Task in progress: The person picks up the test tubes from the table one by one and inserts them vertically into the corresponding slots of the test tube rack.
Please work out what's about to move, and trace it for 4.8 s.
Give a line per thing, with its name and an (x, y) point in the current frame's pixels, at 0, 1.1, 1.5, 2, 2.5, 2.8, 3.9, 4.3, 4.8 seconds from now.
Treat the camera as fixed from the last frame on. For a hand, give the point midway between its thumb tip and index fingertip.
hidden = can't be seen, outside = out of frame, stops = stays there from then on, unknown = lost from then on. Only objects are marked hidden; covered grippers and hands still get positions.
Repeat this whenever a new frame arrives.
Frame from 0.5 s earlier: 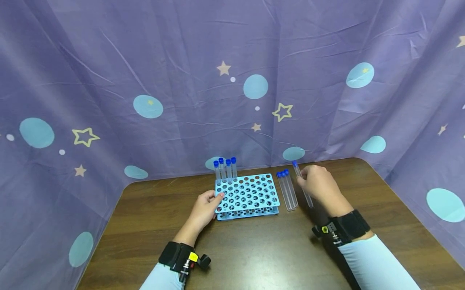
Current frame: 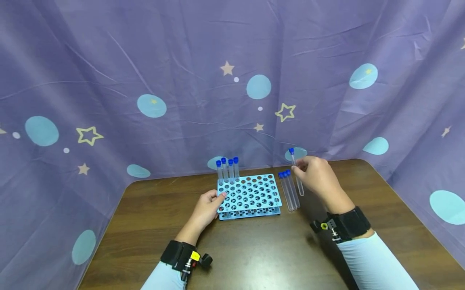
clear test tube with blue cap: (297, 172) (269, 157) (263, 155) (256, 156) (251, 159) (248, 162) (243, 172) stops
right hand: (289, 167) (265, 153) (259, 153) (252, 153) (246, 155) (243, 159) (238, 169) (237, 171) (237, 173)

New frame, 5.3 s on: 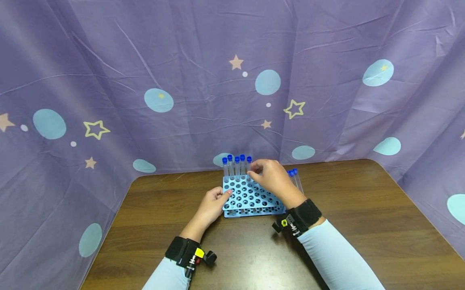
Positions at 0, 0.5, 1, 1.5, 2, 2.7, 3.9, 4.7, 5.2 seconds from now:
right hand: (243, 172) (243, 172) (243, 172) (243, 172) (244, 172) (249, 171) (274, 162) (289, 168) (293, 177)

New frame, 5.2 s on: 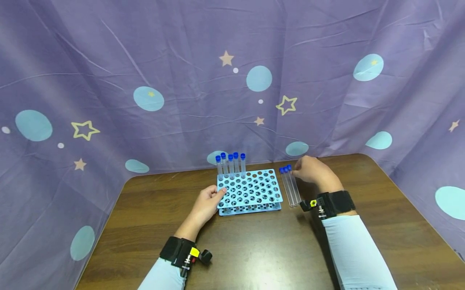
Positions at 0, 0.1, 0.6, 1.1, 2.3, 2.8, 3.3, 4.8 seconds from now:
clear test tube with blue cap: (295, 185) (295, 185) (295, 185) (297, 185) (299, 176) (296, 168) (294, 160) (292, 154)
right hand: (288, 173) (288, 175) (289, 179) (292, 180) (294, 172) (291, 162) (289, 155) (289, 151)

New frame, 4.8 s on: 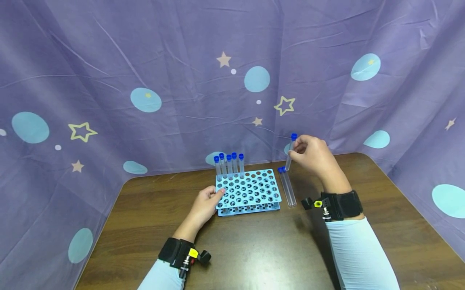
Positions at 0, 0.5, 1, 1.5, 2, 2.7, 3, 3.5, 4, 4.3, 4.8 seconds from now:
clear test tube with blue cap: (290, 154) (290, 152) (287, 148) (278, 148) (265, 151) (253, 158) (250, 160) (248, 164) (248, 166) stops
right hand: (288, 151) (287, 149) (283, 146) (274, 147) (261, 149) (248, 156) (246, 157) (243, 160) (242, 163) stops

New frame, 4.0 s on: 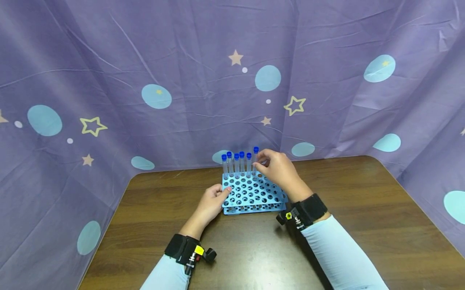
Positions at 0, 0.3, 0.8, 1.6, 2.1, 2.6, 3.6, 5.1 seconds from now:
right hand: (250, 163) (249, 164) (249, 165) (249, 166) (248, 167) (249, 167) (266, 163) (287, 168)

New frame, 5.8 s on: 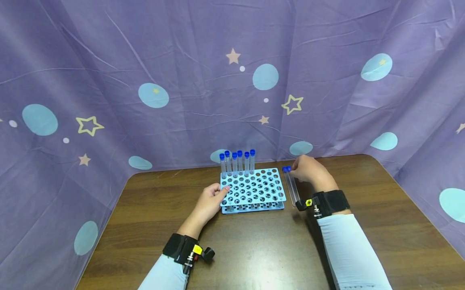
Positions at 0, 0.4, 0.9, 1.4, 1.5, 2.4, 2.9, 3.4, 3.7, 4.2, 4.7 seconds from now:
clear test tube with blue cap: (295, 185) (295, 185) (297, 185) (297, 186) (297, 186) (297, 180) (296, 170) (292, 161) (290, 155) (288, 151) (284, 150)
right hand: (286, 175) (286, 178) (290, 180) (290, 181) (290, 181) (291, 174) (288, 160) (286, 152) (286, 148) (285, 145) (281, 144)

